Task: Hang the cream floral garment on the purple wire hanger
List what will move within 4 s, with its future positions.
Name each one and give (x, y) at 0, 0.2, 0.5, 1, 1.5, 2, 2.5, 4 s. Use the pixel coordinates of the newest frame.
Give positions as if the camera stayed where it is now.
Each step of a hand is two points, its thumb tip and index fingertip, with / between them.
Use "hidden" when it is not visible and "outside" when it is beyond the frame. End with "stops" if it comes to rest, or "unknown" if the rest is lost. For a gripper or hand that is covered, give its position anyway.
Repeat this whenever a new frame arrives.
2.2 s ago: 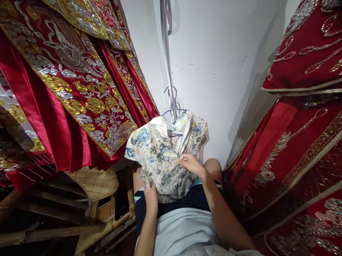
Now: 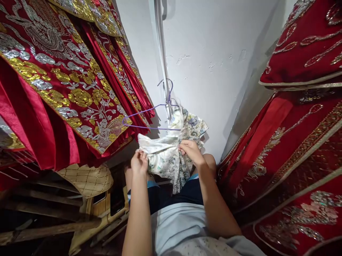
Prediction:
cream floral garment: (172, 153) (177, 158) (173, 173) (190, 174) (175, 158) (170, 156) (177, 158) (176, 147)
purple wire hanger: (160, 114) (160, 114) (160, 114) (160, 114) (160, 114) (160, 114) (178, 112) (171, 106)
right hand: (179, 146)/(181, 150) (190, 139)/(193, 145) (176, 142)/(168, 157) (195, 146)/(193, 146) (190, 129)/(189, 126) (187, 125)/(195, 130) (185, 130)/(193, 135) (216, 112)/(208, 116)

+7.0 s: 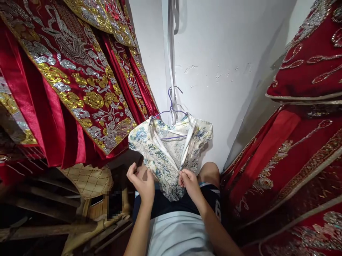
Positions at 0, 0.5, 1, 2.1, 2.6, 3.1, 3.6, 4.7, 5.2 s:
cream floral garment: (170, 155) (170, 147) (174, 153) (177, 157) (182, 176) (186, 182) (167, 169) (177, 159) (183, 151)
purple wire hanger: (172, 118) (172, 118) (172, 118) (172, 118) (172, 118) (172, 118) (172, 118) (179, 115) (176, 112)
left hand: (151, 167)/(140, 162) (176, 172)/(175, 176) (169, 155)/(170, 152) (148, 147)/(148, 151) (183, 154)/(184, 146) (163, 181)/(158, 182) (154, 171)/(149, 165) (156, 124)/(157, 121) (149, 118)/(149, 122)
right hand: (179, 170)/(180, 178) (174, 148)/(174, 154) (173, 128)/(171, 134) (184, 144)/(185, 151) unknown

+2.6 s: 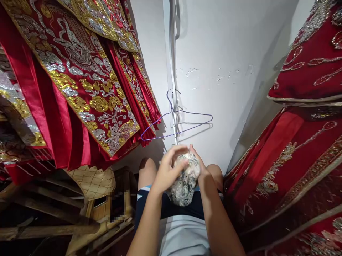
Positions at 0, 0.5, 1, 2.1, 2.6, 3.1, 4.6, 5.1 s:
cream floral garment: (185, 179) (189, 186) (169, 172) (180, 162) (185, 154) (181, 156) (150, 194) (165, 181)
purple wire hanger: (175, 121) (175, 121) (175, 121) (181, 119) (178, 115) (177, 116) (138, 166) (174, 144)
left hand: (185, 158)/(186, 149) (166, 185)/(161, 185) (156, 174)/(152, 168) (158, 127)/(160, 124) (152, 121)/(152, 126) (146, 139)/(146, 141) (157, 144)/(154, 144) (168, 139)/(177, 134)

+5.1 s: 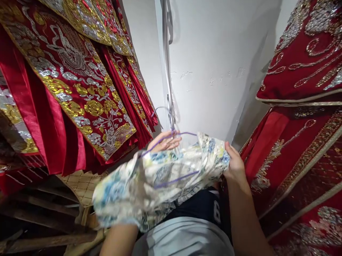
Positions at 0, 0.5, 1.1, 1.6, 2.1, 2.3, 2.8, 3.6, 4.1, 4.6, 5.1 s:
cream floral garment: (163, 183) (172, 154) (162, 157) (164, 158) (168, 152) (171, 150) (172, 152) (172, 153) (179, 159) (180, 186) (188, 178)
purple wire hanger: (170, 146) (172, 120) stops
right hand: (224, 143)/(218, 144) (213, 132)/(208, 130) (175, 162)/(180, 167) (177, 166)/(180, 170) (174, 166)/(177, 170) (175, 153)/(177, 157) (176, 124)/(175, 128) (181, 147)/(182, 151) (188, 150)/(191, 158) unknown

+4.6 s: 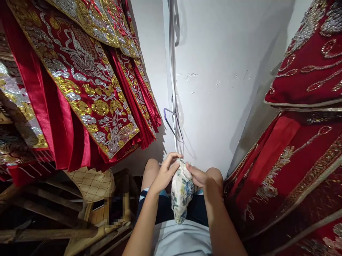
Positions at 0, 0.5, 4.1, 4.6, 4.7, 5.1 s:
cream floral garment: (181, 188) (190, 181) (136, 190) (167, 149) (166, 156) (164, 158)
left hand: (180, 164)/(184, 162) (154, 179)/(153, 181) unknown

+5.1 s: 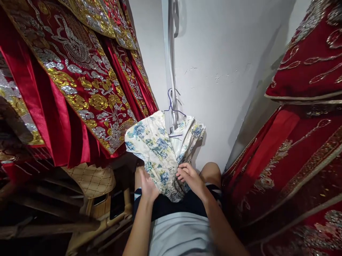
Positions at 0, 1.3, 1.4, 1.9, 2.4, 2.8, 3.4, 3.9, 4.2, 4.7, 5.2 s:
cream floral garment: (164, 154) (165, 154) (168, 152) (172, 149) (169, 149) (176, 155) (176, 157) (178, 181) (187, 189) (166, 171) (175, 161)
left hand: (143, 167)/(161, 161) (155, 169)/(146, 167) (152, 172)/(142, 168) (175, 172)/(175, 176) (177, 167)/(177, 166) (164, 115)/(166, 117) unknown
right hand: (178, 168)/(178, 170) (183, 167)/(184, 172) (182, 166)/(183, 172) (173, 156)/(175, 161) (172, 121)/(173, 125) (175, 128)/(177, 133) (179, 159)/(183, 163) (178, 153)/(171, 163) (186, 193)/(181, 185) (181, 141)/(178, 131) (186, 136)/(192, 139)

